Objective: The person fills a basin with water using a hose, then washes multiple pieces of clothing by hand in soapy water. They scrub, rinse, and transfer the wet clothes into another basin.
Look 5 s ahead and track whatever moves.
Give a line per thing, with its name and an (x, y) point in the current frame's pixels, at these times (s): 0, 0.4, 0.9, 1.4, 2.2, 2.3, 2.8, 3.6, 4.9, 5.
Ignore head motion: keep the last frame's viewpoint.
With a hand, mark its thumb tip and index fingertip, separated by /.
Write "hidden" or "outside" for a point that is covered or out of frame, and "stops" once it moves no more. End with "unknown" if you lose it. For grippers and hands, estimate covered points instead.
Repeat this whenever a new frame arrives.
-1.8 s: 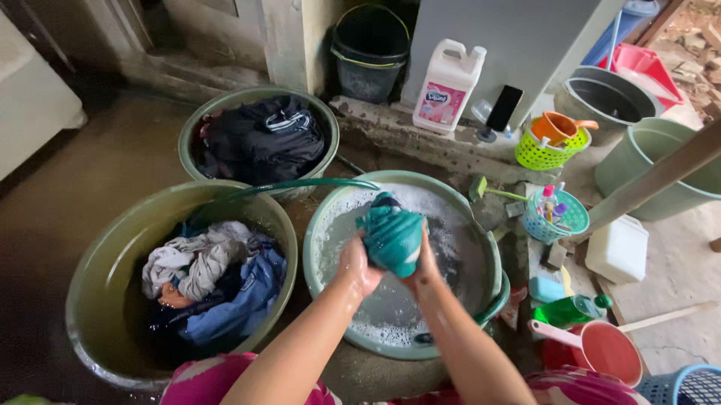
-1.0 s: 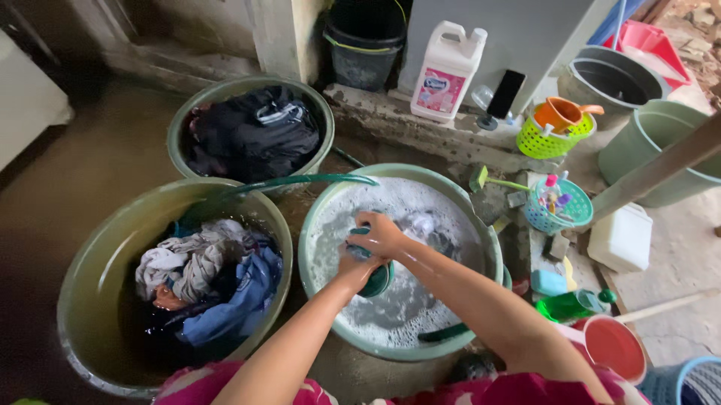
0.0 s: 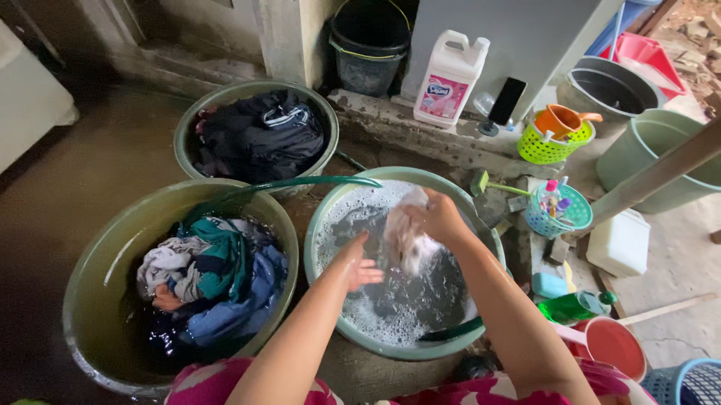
white garment: (408, 239) (393, 238) (396, 235) (374, 202) (363, 240) (368, 238) (388, 229) (372, 231) (182, 284) (182, 284)
left hand: (364, 232)/(360, 242) (374, 212)/(389, 216) (390, 208)/(392, 209) (356, 215)/(346, 198) (348, 215)/(365, 221) (352, 216)/(368, 214) (358, 213)/(387, 210) (396, 258)/(370, 240) (354, 233)/(347, 240) (356, 228)/(357, 238)
right hand: (407, 217)/(403, 205) (381, 202)/(383, 209) (368, 240)/(364, 233) (392, 193)/(388, 177) (359, 264)/(365, 224) (367, 250)/(379, 219) (415, 208)/(384, 208) (363, 238)/(376, 203) (373, 235)/(376, 230) (375, 231)/(381, 233)

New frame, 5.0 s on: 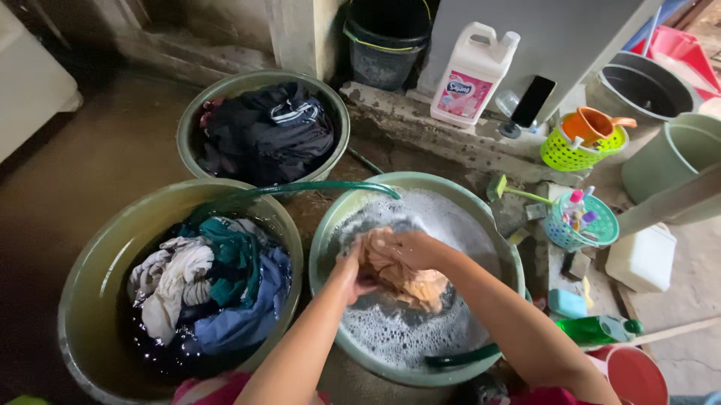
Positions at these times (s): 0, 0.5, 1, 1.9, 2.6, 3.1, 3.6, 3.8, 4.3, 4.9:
peach garment: (403, 273) (380, 280) (358, 274) (358, 279) (358, 279) (358, 279) (358, 279) (358, 279) (381, 280) (390, 294)
small lavender garment: hidden (443, 241) (422, 258) (394, 287) (384, 267) (265, 240) (206, 265) stops
left hand: (359, 240)/(360, 249) (350, 265)/(349, 258) (367, 275)/(359, 270) (383, 288)/(393, 283) (357, 270)/(364, 267) (234, 267)/(262, 249) (334, 286)/(303, 259) (331, 286)/(304, 258) (332, 286)/(303, 259) (332, 294)/(303, 265)
right hand: (379, 247)/(386, 247) (464, 227)/(468, 216) (415, 275)/(415, 265) (414, 287)/(412, 282) (371, 265)/(370, 280) (429, 242)/(438, 239) (413, 297)/(421, 290) (404, 297)/(410, 291) (416, 227)/(421, 219) (426, 250)/(430, 235)

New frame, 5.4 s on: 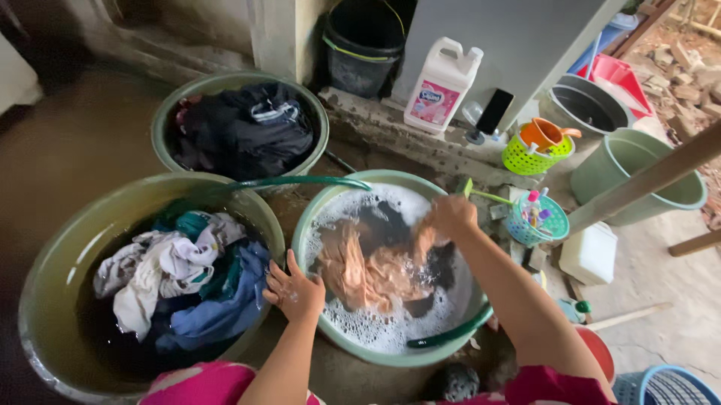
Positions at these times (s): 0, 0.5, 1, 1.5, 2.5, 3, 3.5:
peach garment: (370, 271) (375, 261) (390, 278) (397, 288) (354, 257) (390, 213) (357, 242)
left hand: (315, 278)/(287, 252) (315, 279)/(288, 252) (325, 276)/(291, 252) (364, 214)/(390, 228) (330, 248)/(325, 253) (351, 191)/(360, 190) (341, 238)/(353, 240)
right hand: (430, 217)/(436, 206) (414, 287)/(417, 279) (400, 271)/(398, 270) (378, 210)/(389, 199) (385, 247)/(389, 254) (375, 191)/(384, 178) (363, 213)/(353, 231)

